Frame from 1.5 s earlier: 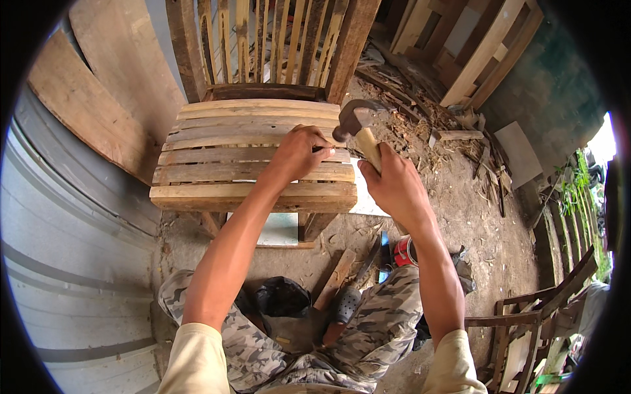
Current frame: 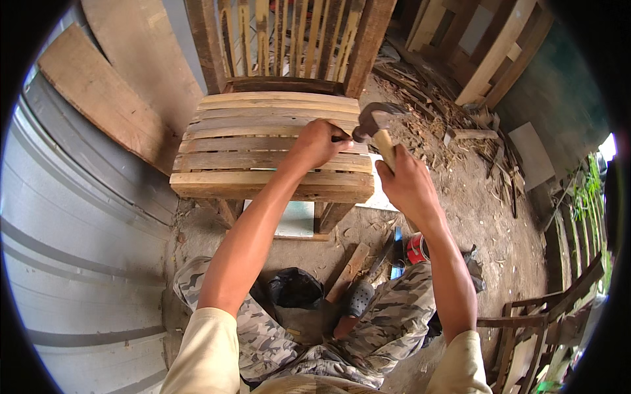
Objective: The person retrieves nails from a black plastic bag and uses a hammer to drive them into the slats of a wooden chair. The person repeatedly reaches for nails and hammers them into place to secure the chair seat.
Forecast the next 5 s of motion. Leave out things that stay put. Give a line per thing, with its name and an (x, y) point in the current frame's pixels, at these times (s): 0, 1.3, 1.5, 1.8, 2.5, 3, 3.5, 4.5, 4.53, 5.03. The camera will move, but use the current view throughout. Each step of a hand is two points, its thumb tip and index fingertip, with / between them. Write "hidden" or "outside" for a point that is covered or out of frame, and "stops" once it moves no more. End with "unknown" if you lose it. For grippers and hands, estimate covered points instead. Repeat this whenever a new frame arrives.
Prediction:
claw hammer with wooden handle: (383, 141) (388, 152) (391, 153) (390, 152) (393, 153) (395, 154) (374, 137) (397, 136) (384, 144) (376, 144)
left hand: (350, 147)/(344, 138) (179, 153)/(175, 148) (181, 153)/(176, 148) (181, 153)/(177, 148) (278, 127)/(263, 101) (329, 129)/(318, 108) stops
right hand: (384, 161)/(393, 159) (371, 161)/(374, 151) (373, 161)/(375, 153) (373, 161)/(375, 153) (377, 163)/(378, 156) (383, 167)/(390, 170) (376, 163)/(386, 153) (385, 168)/(393, 159) (381, 174)/(389, 166) (385, 168)/(390, 159)

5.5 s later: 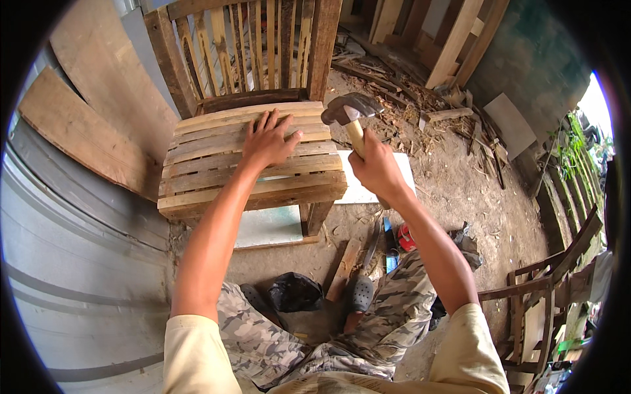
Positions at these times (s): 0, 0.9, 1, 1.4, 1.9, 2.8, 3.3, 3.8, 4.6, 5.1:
claw hammer with wooden handle: (354, 130) (337, 273) (336, 284) (337, 294) (339, 288) (338, 289) (337, 287) (333, 284) (330, 277) (313, 270)
left hand: (299, 133)/(289, 114) (300, 294)/(299, 293) (300, 298)/(301, 298) (287, 289)/(287, 287) (290, 290)/(286, 291) (293, 289)/(290, 291) (294, 290)/(290, 290) (295, 284)/(294, 280) (291, 283)/(293, 284) (300, 290)/(298, 289)
right hand: (356, 155)/(362, 146) (340, 284)/(346, 286) (344, 293)/(340, 289) (351, 303)/(348, 300) (353, 297)/(347, 293) (350, 298)/(349, 293) (350, 295)/(343, 290) (347, 292)/(345, 288) (342, 288)/(341, 283) (329, 278)/(329, 274)

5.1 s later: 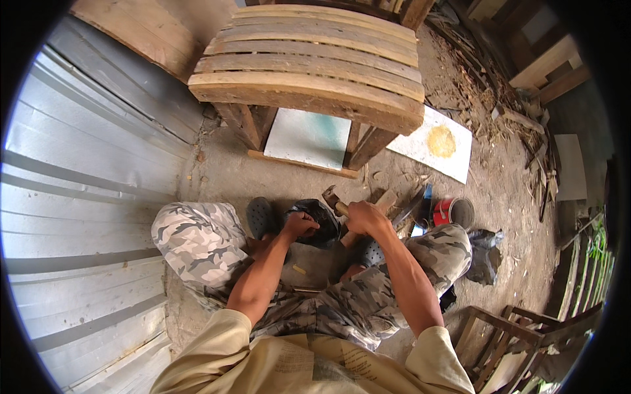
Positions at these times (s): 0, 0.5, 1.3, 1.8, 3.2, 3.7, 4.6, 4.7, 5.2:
claw hammer with wooden handle: (340, 207) (343, 148) (269, 27) (267, 31) (269, 31) (251, 18) (249, 11) (247, 25) (255, 21)
small metal nail: hidden hidden (212, 59) (226, 41) (240, 45) (239, 44) (240, 45) (238, 45) hidden
left hand: (317, 224)/(315, 222) (214, 104)/(211, 103) (218, 55)/(213, 58) (224, 42)/(224, 42) (234, 47)/(233, 46) (239, 47)/(236, 45) (239, 48)/(237, 46) (237, 49)/(236, 47) (235, 46)/(236, 42)
right hand: (352, 222)/(354, 218) (335, 173)/(349, 162) (278, 49)/(290, 35) (281, 51)/(290, 35) (278, 49)/(290, 34) (247, 41)/(267, 36) (253, 31)/(263, 27) (253, 43)/(263, 41) (262, 40)/(273, 41)

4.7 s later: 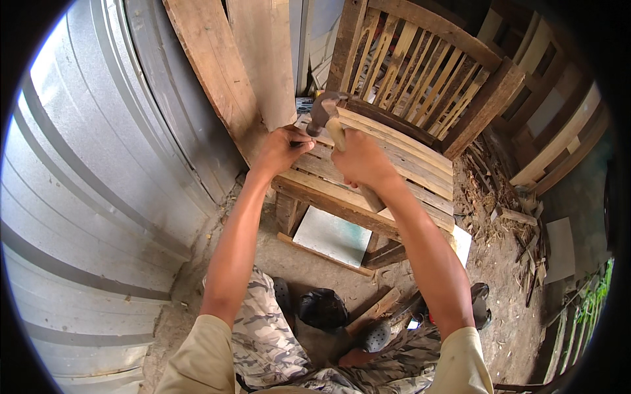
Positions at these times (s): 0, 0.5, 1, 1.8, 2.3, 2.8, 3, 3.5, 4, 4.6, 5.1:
claw hammer with wooden handle: (336, 133) (345, 133) (337, 107) (338, 107) (347, 124) (341, 137) (338, 136) (419, 254) (386, 294) (379, 298) (374, 299)
left hand: (314, 146)/(310, 142) (312, 141)/(311, 136) (305, 142)/(294, 146) (303, 141)/(297, 144) (306, 140)/(299, 143) (298, 139)/(292, 142) (300, 138)/(294, 142) (345, 159)/(338, 140) (370, 184)/(361, 163) (375, 174)/(371, 148) (375, 174)/(370, 148)
right hand: (340, 154)/(344, 153) (348, 155)/(353, 157) (336, 129)/(346, 125) (346, 130)/(351, 125) (346, 151)/(351, 143) (348, 164)/(354, 157) (343, 162)/(346, 156) (408, 273)/(413, 270) (380, 310)/(383, 308) (376, 311)/(380, 309) (372, 313)/(376, 309)

